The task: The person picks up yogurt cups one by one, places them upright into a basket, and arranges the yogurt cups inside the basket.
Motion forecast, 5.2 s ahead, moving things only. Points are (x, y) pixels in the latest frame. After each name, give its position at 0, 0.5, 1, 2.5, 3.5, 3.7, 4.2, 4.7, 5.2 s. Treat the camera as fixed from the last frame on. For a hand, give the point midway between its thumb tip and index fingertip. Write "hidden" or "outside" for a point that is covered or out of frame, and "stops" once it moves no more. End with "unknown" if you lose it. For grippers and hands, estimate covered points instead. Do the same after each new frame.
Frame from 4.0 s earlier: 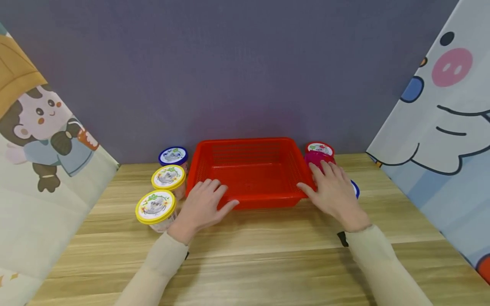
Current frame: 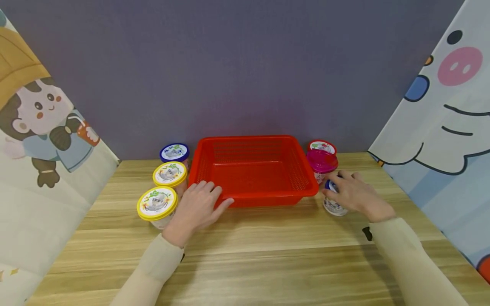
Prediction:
yogurt cup with blue lid: (337, 196) (337, 196) (340, 191) (337, 168) (318, 154) (315, 151) (303, 147) (295, 145) (288, 146)
right hand: (326, 186) (328, 186) (332, 180) (329, 156) (308, 141) (306, 137) (294, 135) (286, 132) (279, 133)

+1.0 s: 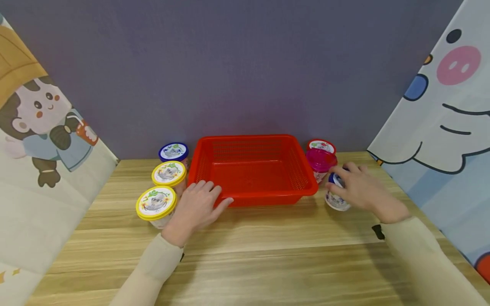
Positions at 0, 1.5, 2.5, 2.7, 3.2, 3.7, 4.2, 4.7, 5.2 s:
yogurt cup with blue lid: (339, 190) (336, 167) (318, 153) (315, 150) (304, 147) (295, 144) (288, 146) (283, 147) (280, 150)
right hand: (331, 179) (328, 155) (307, 140) (305, 136) (293, 134) (285, 131) (278, 133) (275, 135) (271, 137)

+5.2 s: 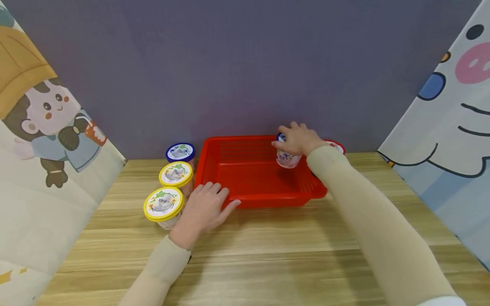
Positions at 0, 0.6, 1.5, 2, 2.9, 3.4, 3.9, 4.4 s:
yogurt cup with blue lid: (289, 151) (281, 153) (279, 161) stops
right hand: (279, 138) (272, 138) (268, 148) (269, 150) (267, 147) (269, 143) (279, 142) (296, 143)

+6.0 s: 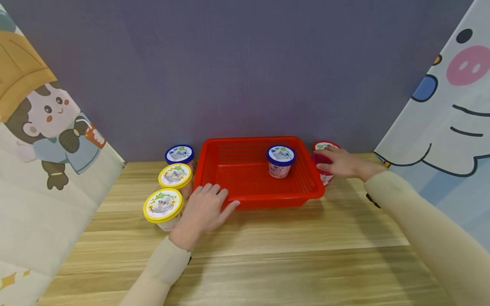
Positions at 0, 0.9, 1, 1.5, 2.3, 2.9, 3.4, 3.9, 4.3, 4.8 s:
yogurt cup with magenta lid: (326, 168) (326, 172) (325, 172) (325, 171) (325, 170) (330, 163) (330, 151) (329, 149) (324, 147) (317, 144)
right hand: (320, 159) (323, 171) (323, 171) (323, 172) (324, 167) (328, 158) (328, 146) (326, 142) (321, 140) (312, 140)

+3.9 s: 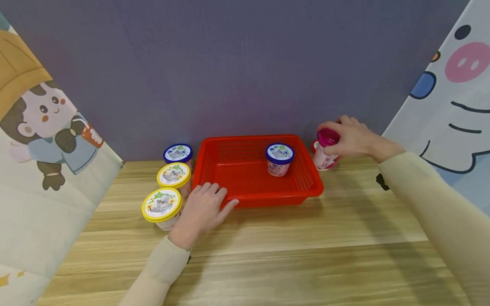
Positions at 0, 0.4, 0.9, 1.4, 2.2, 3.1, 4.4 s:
yogurt cup with magenta lid: (327, 148) (321, 147) (312, 145) (299, 152) (289, 162) (285, 173) (286, 178)
right hand: (324, 140) (319, 138) (310, 138) (296, 144) (286, 157) (280, 169) (280, 178)

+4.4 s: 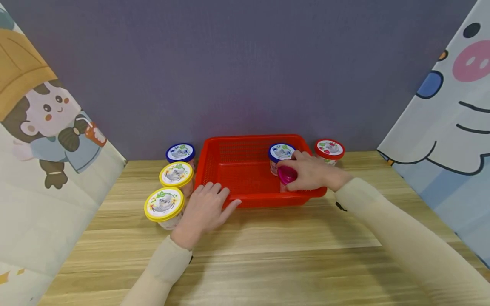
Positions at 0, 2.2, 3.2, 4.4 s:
right hand: (284, 178) (284, 163) (297, 150) (312, 138)

